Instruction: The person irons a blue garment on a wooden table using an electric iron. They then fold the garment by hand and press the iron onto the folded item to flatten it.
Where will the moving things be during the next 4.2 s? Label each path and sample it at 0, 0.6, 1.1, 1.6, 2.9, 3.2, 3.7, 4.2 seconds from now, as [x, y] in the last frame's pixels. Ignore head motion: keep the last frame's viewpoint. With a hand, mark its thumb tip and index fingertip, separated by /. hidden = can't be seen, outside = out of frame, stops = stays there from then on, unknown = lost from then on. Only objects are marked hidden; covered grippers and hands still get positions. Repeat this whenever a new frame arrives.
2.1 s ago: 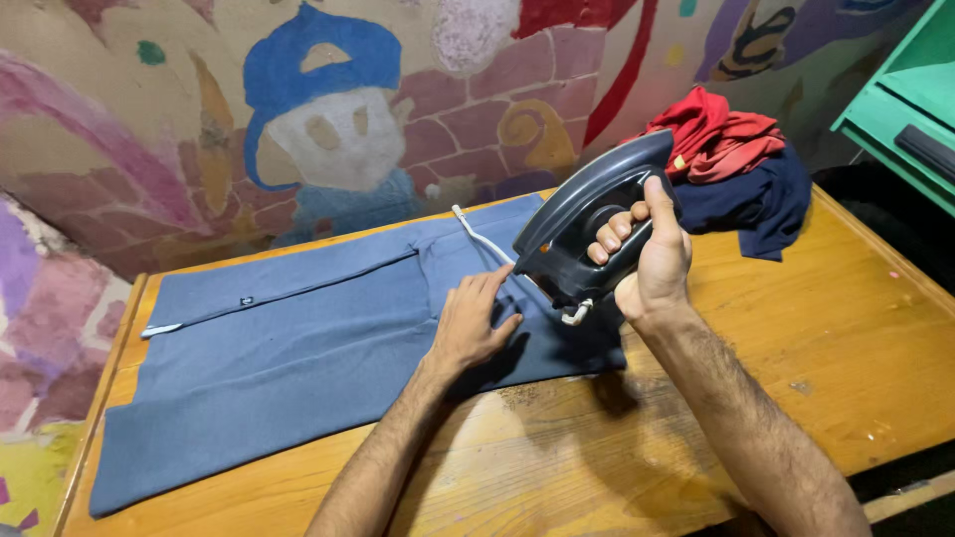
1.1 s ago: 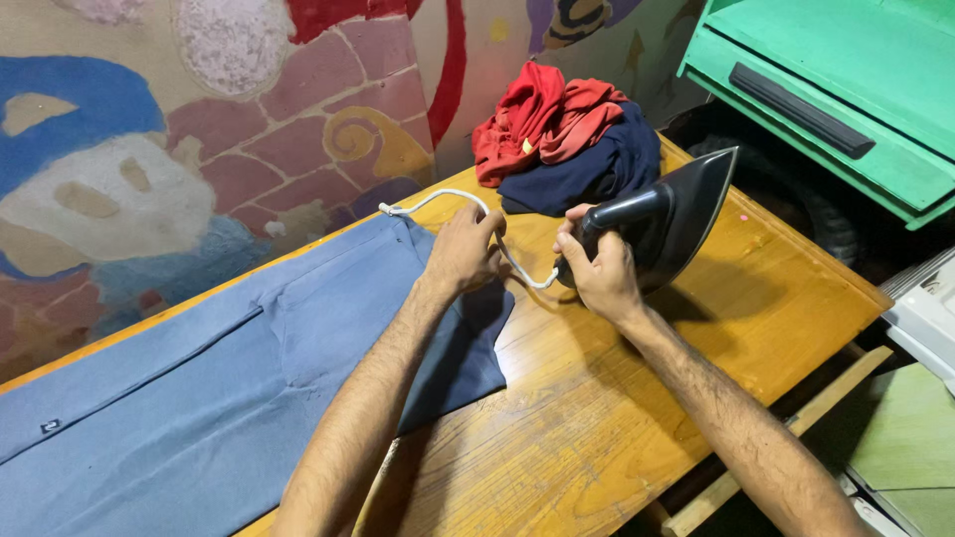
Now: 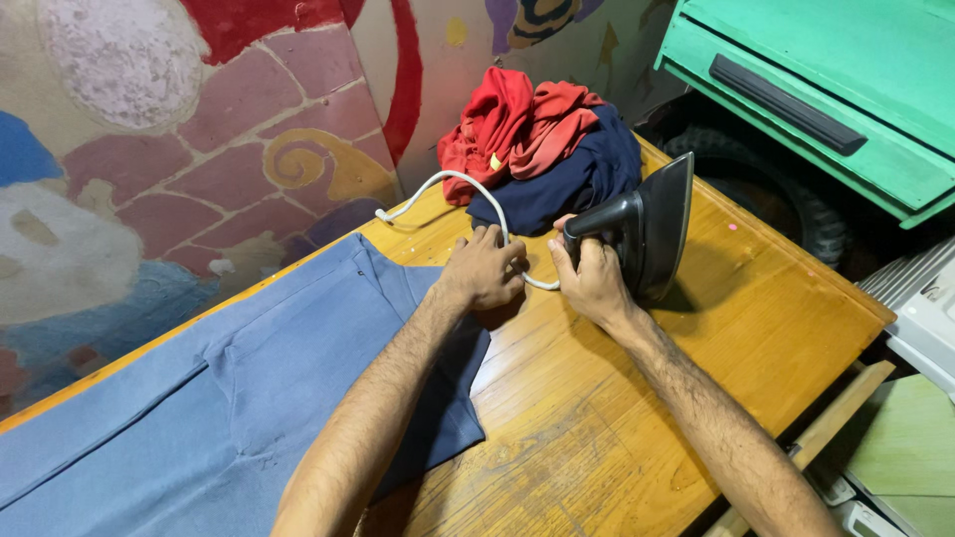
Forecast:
black electric iron: [642, 233] [611, 233] [605, 229] stops
blue garment: [194, 425] [194, 425] [194, 425] [210, 444] [263, 477] [283, 500] [313, 488] [313, 488]
left hand: [517, 285]/[519, 258] [530, 301]/[532, 272] [505, 341]/[503, 315] [410, 437]/[395, 389] [510, 505]/[471, 425] [536, 518]/[497, 436] outside/[284, 527] outside
right hand: [553, 244]/[560, 226] [536, 251]/[539, 230] [542, 277]/[558, 247] [401, 399]/[391, 359] [482, 448]/[467, 404] [509, 453]/[491, 409] [370, 534]/[337, 496] outside

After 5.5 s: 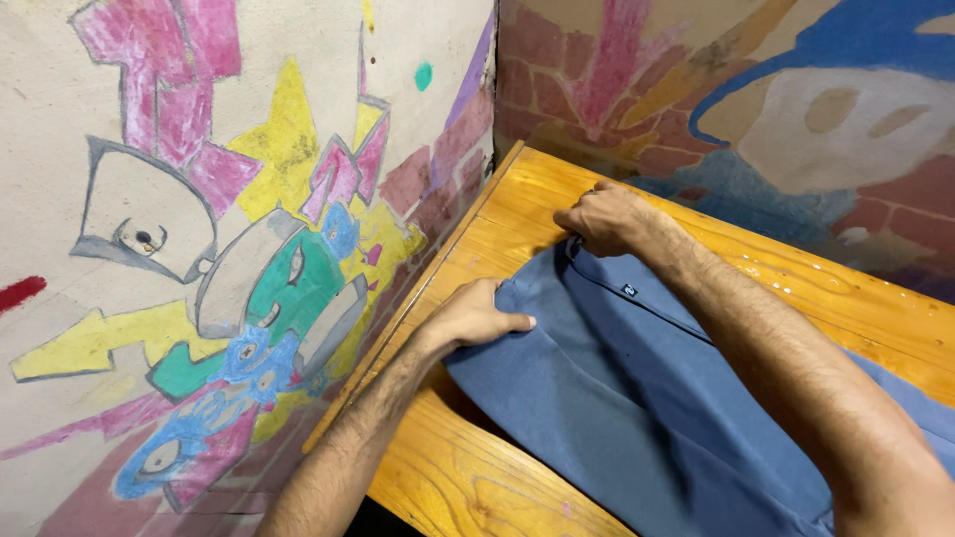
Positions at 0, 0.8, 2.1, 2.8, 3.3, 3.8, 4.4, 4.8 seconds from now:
blue garment: [701, 403] [892, 534] outside outside outside outside outside outside
left hand: [528, 324]/[514, 295] [778, 466]/[746, 416] outside/[654, 530] [599, 512]/[608, 500] [742, 517]/[729, 495] [847, 499]/[781, 442] [830, 474]/[779, 439] [822, 453]/[794, 430]
right hand: [587, 233]/[579, 228] [783, 314]/[781, 310] outside outside [849, 464]/[856, 448] [814, 369]/[842, 373] [804, 376]/[830, 400] [823, 358]/[830, 366]

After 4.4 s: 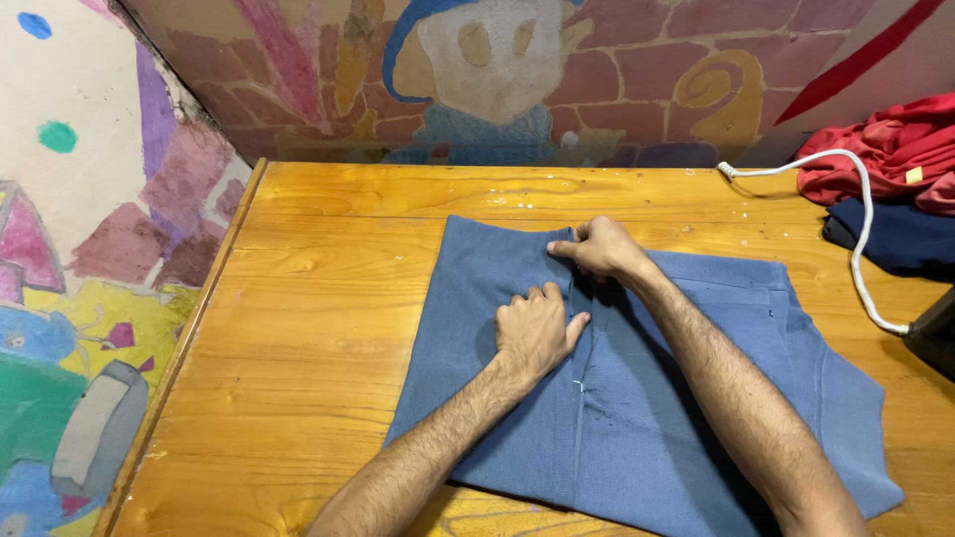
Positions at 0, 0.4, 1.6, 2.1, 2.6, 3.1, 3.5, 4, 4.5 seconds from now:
left hand: [582, 318]/[543, 308] [567, 305]/[545, 296] [500, 276]/[496, 222] [504, 297]/[491, 250] [497, 394]/[487, 320] [474, 384]/[475, 313] [488, 380]/[489, 317] [711, 387]/[719, 355] [880, 367]/[875, 354]
right hand: [551, 249]/[579, 259] [553, 228]/[565, 232] [515, 266]/[532, 222] [521, 276]/[532, 239] [528, 360]/[538, 308] [503, 355]/[526, 302] [523, 355]/[537, 308] [756, 332]/[788, 292] [946, 328]/outside

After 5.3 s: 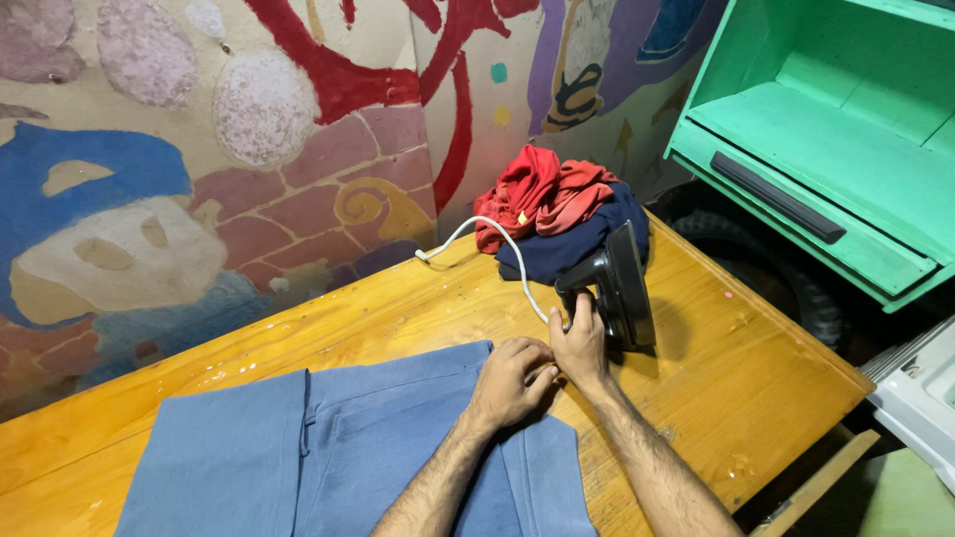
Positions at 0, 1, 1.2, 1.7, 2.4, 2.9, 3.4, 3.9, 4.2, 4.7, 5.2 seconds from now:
black electric iron: [616, 292] [663, 295] [640, 283] [524, 298] [369, 385] [272, 436] [247, 416] [316, 390] [354, 375] [265, 443] [256, 460]
left hand: [552, 372]/[550, 358] [550, 375]/[547, 326] [548, 374]/[548, 352] [540, 410]/[545, 374] [236, 450]/[231, 444] [161, 469]/[140, 447] [184, 475]/[170, 449] [191, 472]/[183, 447] [189, 473]/[180, 447] [136, 486]/[151, 445] [165, 488]/[178, 453]
right hand: [553, 309]/[570, 288] [589, 314]/[604, 297] [597, 312]/[600, 317] [525, 325]/[544, 317] [333, 386]/[353, 354] [215, 438]/[236, 406] [178, 408]/[207, 374] [253, 379]/[282, 353] [291, 367]/[313, 334] [202, 451]/[232, 415] [202, 473]/[231, 443]

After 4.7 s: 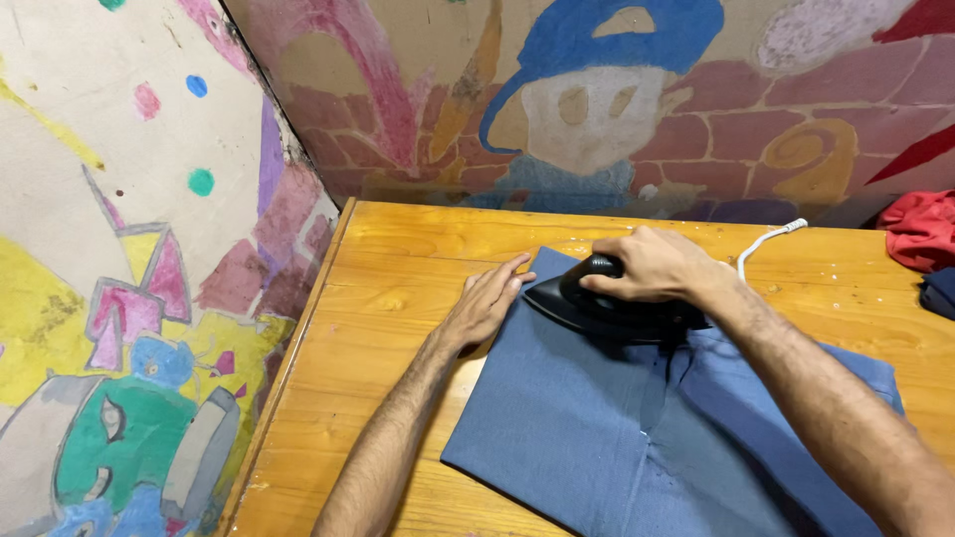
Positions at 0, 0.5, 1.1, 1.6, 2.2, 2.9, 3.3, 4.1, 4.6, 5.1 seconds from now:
black electric iron: [612, 304] [600, 313] [667, 352] [604, 388] [595, 364] [635, 358] [583, 410] [643, 503] [684, 442] [720, 420]
left hand: [517, 279]/[528, 254] [527, 293]/[535, 271] [530, 305]/[536, 271] [507, 322]/[517, 284] [516, 405]/[509, 311] [506, 385]/[501, 328] [477, 374]/[495, 337] [505, 409]/[508, 356] [573, 458]/[554, 430] [572, 499]/[584, 436]
right hand: [587, 283]/[605, 266] [578, 300]/[594, 289] [643, 338]/[656, 321] [574, 369]/[595, 345] [564, 331]/[589, 306] [597, 326]/[618, 302] [539, 393]/[561, 357] [627, 516]/[627, 476] [655, 426]/[684, 407] [683, 384]/[717, 363]

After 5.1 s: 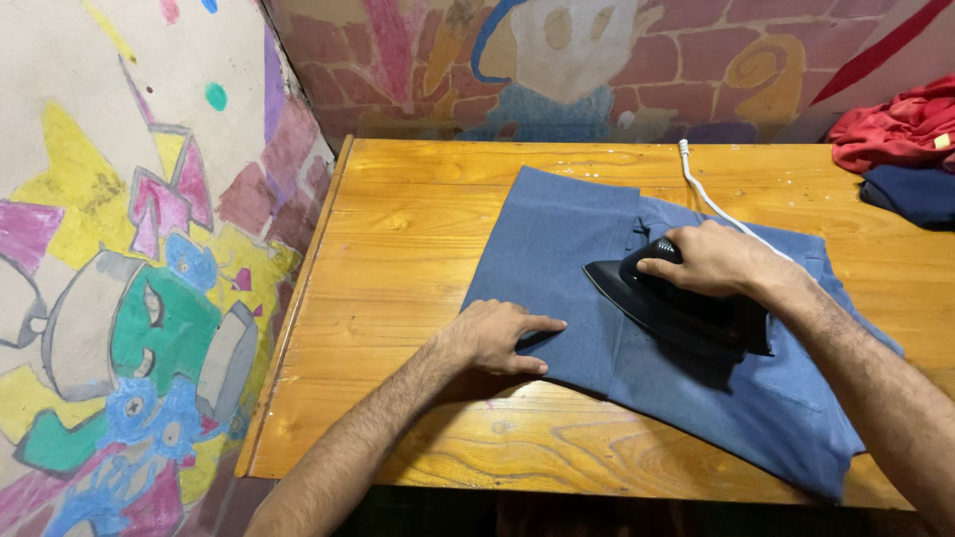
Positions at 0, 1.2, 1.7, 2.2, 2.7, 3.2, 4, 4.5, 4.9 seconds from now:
black electric iron: [675, 300] [591, 197] [611, 192] [597, 190] [575, 176] [544, 128] [445, 116] [465, 106] [471, 109]
left hand: [548, 370]/[560, 324] [515, 192]/[521, 170] [549, 219]/[517, 167] [539, 207]/[502, 159] [530, 209]/[497, 157] [527, 199]/[514, 162] [503, 172]/[492, 161] [501, 174]/[468, 143] [506, 179]/[475, 147]
right hand: [643, 269]/[673, 256] [560, 178]/[574, 162] [586, 168]/[608, 158] [573, 169]/[594, 158] [548, 154]/[571, 143] [532, 115]/[549, 106] [468, 100]/[472, 102] [497, 93]/[486, 93] [509, 99]/[496, 101]

